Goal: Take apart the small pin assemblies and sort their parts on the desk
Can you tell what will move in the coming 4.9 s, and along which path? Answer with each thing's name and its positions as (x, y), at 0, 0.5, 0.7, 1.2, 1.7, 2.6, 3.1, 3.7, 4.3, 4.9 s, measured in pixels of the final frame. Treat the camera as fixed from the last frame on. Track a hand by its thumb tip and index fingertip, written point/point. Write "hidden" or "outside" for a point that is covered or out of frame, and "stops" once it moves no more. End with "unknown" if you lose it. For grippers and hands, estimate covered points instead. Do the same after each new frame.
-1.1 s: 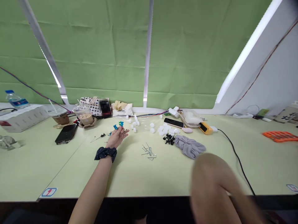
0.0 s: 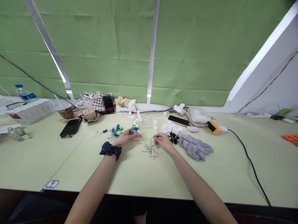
teal pin assembly: (136, 126) (137, 134) (141, 134) (144, 134) (144, 133) (147, 134) (148, 135) (149, 137) stops
green pin assembly: (133, 129) (135, 132) (137, 132) (141, 133) (140, 132) (142, 133) (144, 134) (145, 136) stops
blue pin assembly: (131, 132) (132, 135) (134, 136) (136, 136) (135, 135) (138, 136) (139, 136) (141, 138) stops
left hand: (137, 135)/(138, 132) (139, 138)/(139, 135) (141, 139)/(143, 134) (145, 139)/(146, 138) (143, 137)/(145, 135) (146, 137)/(147, 135) (147, 137)/(148, 136) (149, 139)/(148, 140) stops
right hand: (153, 138)/(154, 139) (151, 140)/(154, 139) (149, 140)/(148, 139) (148, 139)/(146, 140) (148, 139)/(147, 140) (148, 140)/(148, 141) (149, 140)/(149, 142) (149, 141)/(149, 143) (149, 141)/(149, 143) (148, 144)/(151, 143)

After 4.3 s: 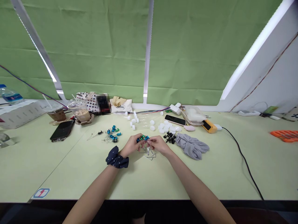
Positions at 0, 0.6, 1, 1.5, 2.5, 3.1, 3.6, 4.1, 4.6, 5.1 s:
teal pin assembly: (147, 138) (148, 139) (147, 140) (146, 139) (143, 136) (145, 134) (147, 136) (143, 133) stops
green pin assembly: (143, 138) (144, 138) (143, 139) (143, 138) (136, 134) (140, 132) (140, 132) (141, 134) stops
blue pin assembly: (138, 140) (139, 141) (139, 141) (138, 140) (132, 135) (132, 135) (133, 136) (134, 136) stops
thin metal pin: hidden hidden hidden (148, 145) (147, 144) (144, 139) stops
left hand: (147, 140)/(146, 142) (147, 141)/(146, 143) (147, 142)/(146, 143) (145, 141)/(144, 143) (140, 136)/(141, 135) (140, 135)/(141, 133) (140, 135)/(140, 136) (142, 136)/(141, 138) stops

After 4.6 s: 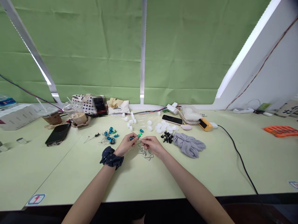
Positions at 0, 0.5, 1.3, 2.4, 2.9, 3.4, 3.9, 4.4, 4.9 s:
green pin assembly: (139, 135) (140, 135) (143, 139) (144, 141) (144, 140) (143, 140) (143, 139) (138, 136) (140, 136)
thin metal pin: (141, 139) (141, 140) (142, 143) hidden hidden hidden hidden (143, 147) (143, 147)
right hand: (141, 140)/(141, 142) (142, 140)/(142, 142) (141, 144)/(143, 146) (141, 147)/(147, 145) (142, 145)/(144, 145) (142, 145)/(144, 145) (142, 144)/(143, 143) (143, 147)/(143, 148) (145, 148)/(142, 149)

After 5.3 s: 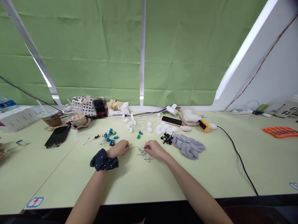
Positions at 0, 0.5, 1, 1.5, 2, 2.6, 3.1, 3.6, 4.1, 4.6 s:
blue pin assembly: hidden hidden (126, 142) (137, 140) (139, 139) (140, 142) stops
left hand: (129, 148)/(128, 149) (131, 146)/(131, 148) (131, 143)/(129, 144) (138, 138)/(141, 141) (139, 139)/(142, 139) (141, 140)/(144, 140) (142, 140)/(145, 140) (143, 142)/(145, 141) stops
right hand: (145, 150)/(144, 150) (145, 149)/(145, 150) (144, 149)/(145, 150) (142, 145)/(142, 146) stops

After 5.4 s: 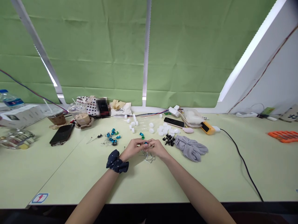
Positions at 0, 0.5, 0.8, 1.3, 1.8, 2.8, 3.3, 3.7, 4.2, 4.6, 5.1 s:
blue pin assembly: (146, 143) (145, 143) (146, 143) (146, 143) (145, 143) (138, 141) stops
bunch of teal and black pin assemblies: hidden hidden hidden hidden hidden hidden hidden (109, 136) (107, 135) (108, 134) (91, 132)
left hand: (148, 145)/(150, 143) (147, 144)/(150, 142) (147, 144)/(150, 143) (148, 144)/(151, 143) (146, 143)/(148, 141) (141, 141)/(141, 139) (135, 144)/(137, 140) (131, 141)/(129, 139) (112, 146)/(113, 140) (114, 134)/(112, 134) (93, 130)/(98, 131)
right hand: (144, 151)/(145, 149) (144, 149)/(146, 149) (144, 149)/(145, 150) (144, 150)/(148, 149) (144, 147)/(144, 147) (146, 150)/(146, 150) (146, 152)/(146, 152) (147, 148)/(148, 150) (149, 146)/(148, 147) stops

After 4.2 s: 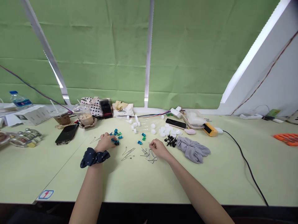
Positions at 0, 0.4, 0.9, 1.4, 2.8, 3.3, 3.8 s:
bunch of teal and black pin assemblies: (110, 135) (110, 134) (95, 132) (106, 132) (127, 127) (141, 135) (143, 135)
left hand: (114, 146)/(116, 140) (116, 135)/(114, 134) (97, 130)/(101, 132) (106, 134)/(106, 137) (131, 129)/(134, 127) (143, 139)/(147, 143) (145, 140)/(148, 143)
right hand: (151, 146)/(150, 147) (151, 146)/(150, 147) (150, 146)/(150, 147) (150, 146)/(150, 147) (143, 150)/(143, 148) (149, 140)/(149, 141) (153, 137)/(152, 136)

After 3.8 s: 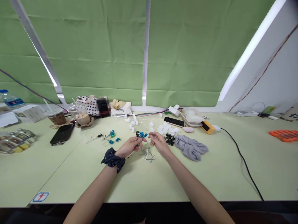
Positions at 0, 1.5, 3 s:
bunch of teal and black pin assemblies: (141, 134) (144, 136) (144, 140)
right hand: (151, 135)/(150, 134) (147, 142)/(146, 146) (146, 145)/(145, 146)

